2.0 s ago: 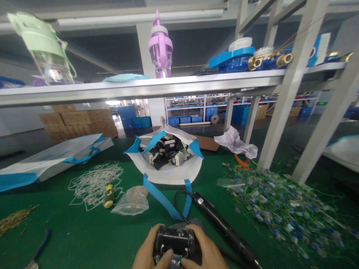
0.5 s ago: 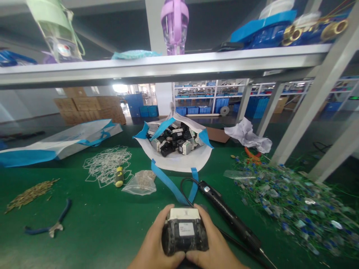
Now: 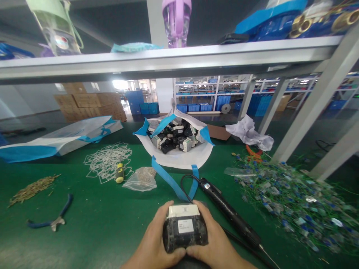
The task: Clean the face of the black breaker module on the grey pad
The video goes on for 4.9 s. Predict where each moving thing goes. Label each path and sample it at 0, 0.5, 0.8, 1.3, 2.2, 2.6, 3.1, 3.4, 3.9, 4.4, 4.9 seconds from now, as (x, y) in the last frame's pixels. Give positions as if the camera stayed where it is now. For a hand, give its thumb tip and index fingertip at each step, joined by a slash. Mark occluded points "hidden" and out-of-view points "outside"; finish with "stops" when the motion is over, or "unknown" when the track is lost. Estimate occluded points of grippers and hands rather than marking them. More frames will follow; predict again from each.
left hand: (178, 247)/(173, 204) (177, 240)/(171, 201) (175, 239)/(172, 202) (177, 240)/(172, 203) (180, 245)/(171, 203) (180, 244)/(171, 203) (179, 243)/(172, 204) stops
right hand: (189, 249)/(192, 203) (191, 244)/(194, 202) (193, 243)/(194, 203) (194, 243)/(193, 204) (191, 256)/(184, 235) (188, 264)/(183, 233) (187, 262)/(182, 234) (186, 264)/(182, 235) (186, 260)/(181, 237) (189, 266)/(180, 237) (188, 265)/(180, 236)

